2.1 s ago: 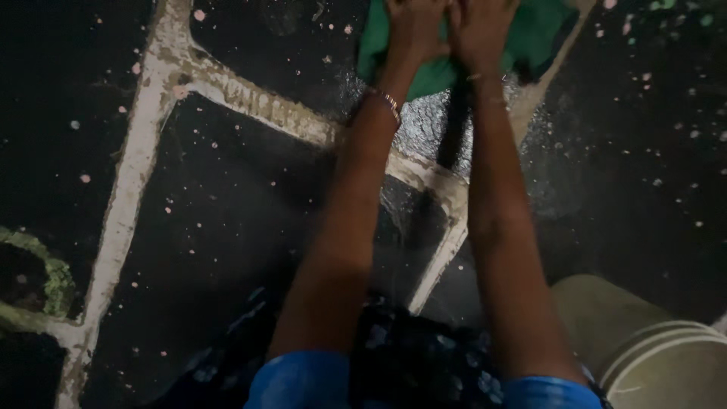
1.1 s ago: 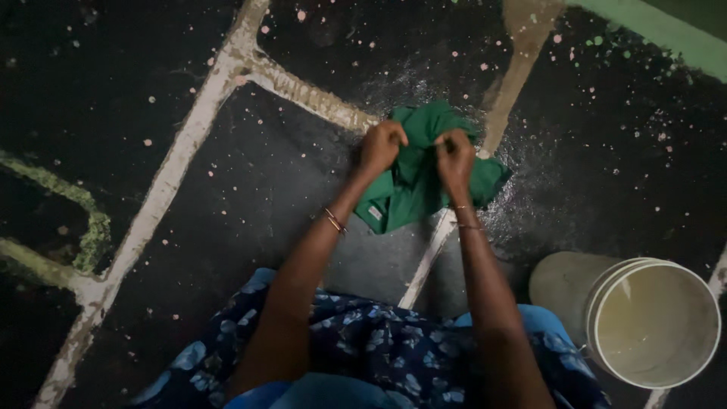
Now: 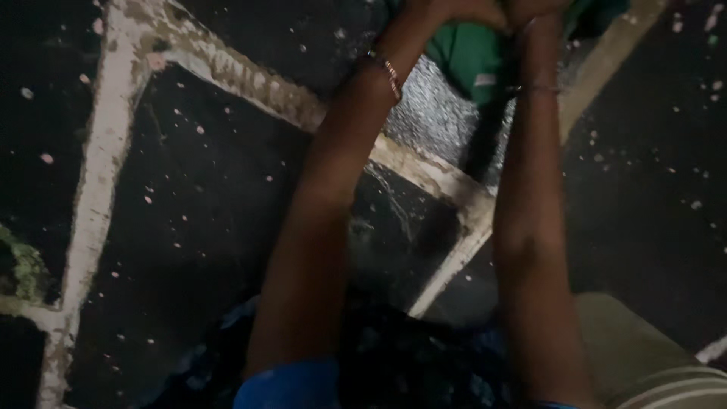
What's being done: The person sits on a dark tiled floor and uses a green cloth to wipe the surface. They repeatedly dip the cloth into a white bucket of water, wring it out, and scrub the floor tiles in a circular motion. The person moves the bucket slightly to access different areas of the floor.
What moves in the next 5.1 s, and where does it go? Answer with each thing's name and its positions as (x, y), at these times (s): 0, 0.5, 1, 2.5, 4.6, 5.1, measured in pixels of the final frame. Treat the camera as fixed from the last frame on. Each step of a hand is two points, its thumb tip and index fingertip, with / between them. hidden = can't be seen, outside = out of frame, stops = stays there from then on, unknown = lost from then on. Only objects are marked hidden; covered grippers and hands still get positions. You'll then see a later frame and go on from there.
green cloth: hidden hidden (203, 26) (555, 261) (504, 87) (473, 190)

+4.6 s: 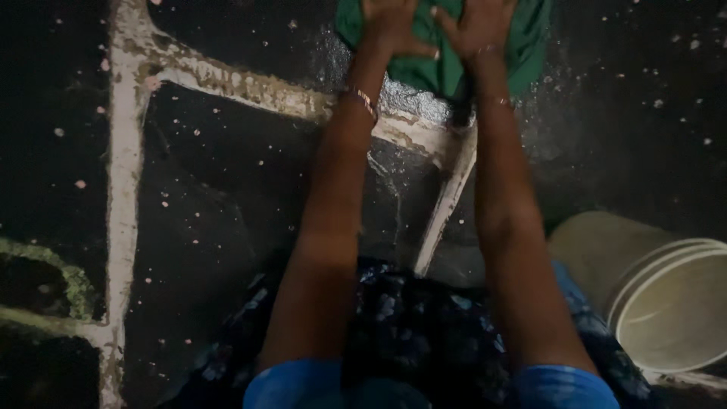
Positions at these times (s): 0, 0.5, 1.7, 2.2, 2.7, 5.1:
green cloth: (443, 34) (437, 129) (461, 93) (465, 69) (470, 45) hidden
left hand: (432, 68)/outside (422, 174)/(422, 101) (456, 149)/(462, 55) unknown
right hand: (430, 21)/outside (425, 141)/(450, 107) (450, 101)/(478, 57) unknown

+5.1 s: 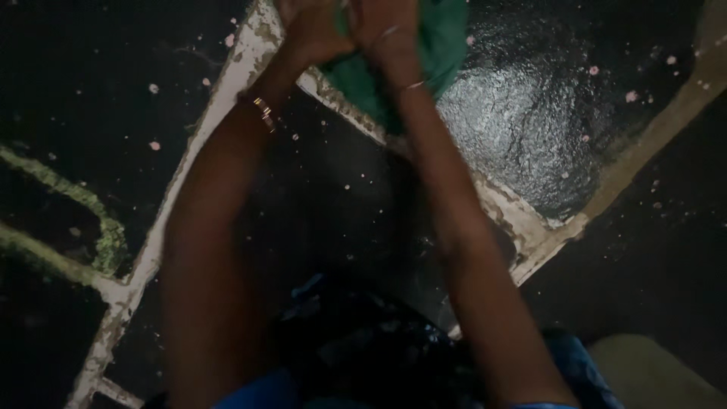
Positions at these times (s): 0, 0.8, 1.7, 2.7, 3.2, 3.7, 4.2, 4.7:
green cloth: hidden (379, 209) (651, 263) (536, 156) (556, 137) (576, 119) (542, 240) (608, 292)

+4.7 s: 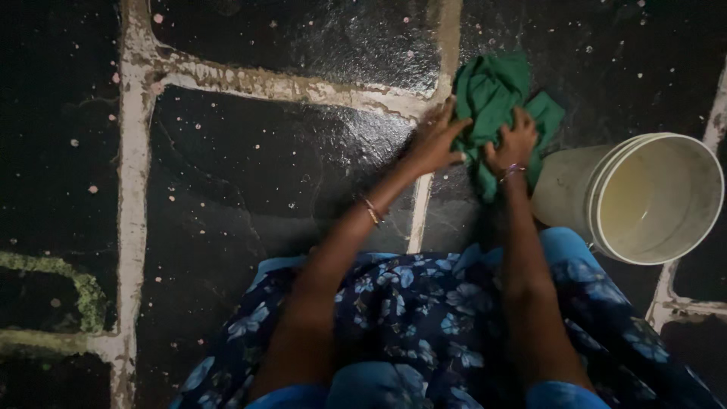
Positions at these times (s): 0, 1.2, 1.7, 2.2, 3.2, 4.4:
green cloth: (500, 116) (445, 68) hidden hidden (434, 118) (375, 71)
left hand: (464, 160)/(471, 122) (414, 117)/(414, 69) (410, 64)/outside (406, 63)/outside (397, 84)/(391, 70) (378, 106)/(366, 46)
right hand: (490, 146)/(500, 130) (429, 79)/(470, 50) unknown

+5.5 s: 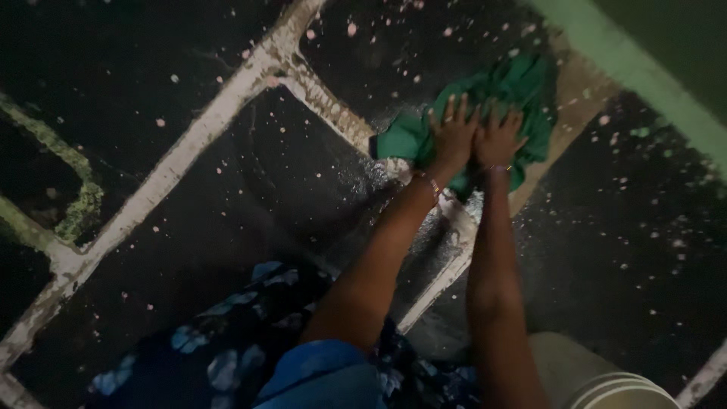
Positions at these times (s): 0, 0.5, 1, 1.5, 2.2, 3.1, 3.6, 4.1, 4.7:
green cloth: (479, 125) (440, 197) (415, 231) (458, 212) (487, 152) (498, 120) (438, 203) (422, 230) (409, 176)
left hand: (473, 130)/(477, 106) (434, 209)/(442, 176) (444, 220)/(445, 209) (470, 188)/(486, 156) (464, 183)/(480, 125) (473, 143)/(487, 102) (415, 229)/(425, 180) (418, 200)/(416, 173) (449, 183)/(448, 137)
right hand: (476, 128)/(493, 102) (442, 193)/(465, 175) (463, 198)/(462, 197) (491, 185)/(536, 167) (476, 136)/(502, 114) (486, 113)/(508, 88) (422, 193)/(446, 168) (450, 203)/(456, 201) (465, 206)/(477, 192)

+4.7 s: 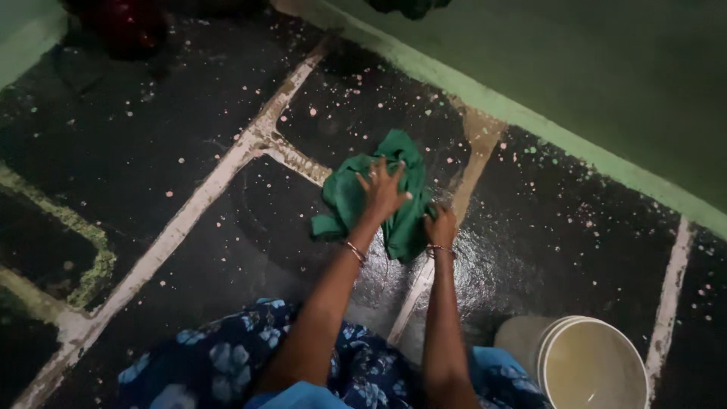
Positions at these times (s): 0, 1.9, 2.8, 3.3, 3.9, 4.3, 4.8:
green cloth: (377, 195) (314, 106) (277, 200) (367, 228) (450, 243) (404, 212) (412, 181)
left hand: (408, 195)/(399, 162) (332, 88)/(308, 69) (291, 183)/(255, 178) (381, 226)/(352, 209) (451, 219)/(452, 219) (371, 200)/(373, 166) (418, 206)/(406, 156)
right hand: (425, 213)/(431, 201) (442, 187)/(453, 177) (440, 204)/(452, 187) (435, 229)/(443, 215) (458, 234)/(482, 220) (384, 216)/(397, 193) (405, 175)/(412, 153)

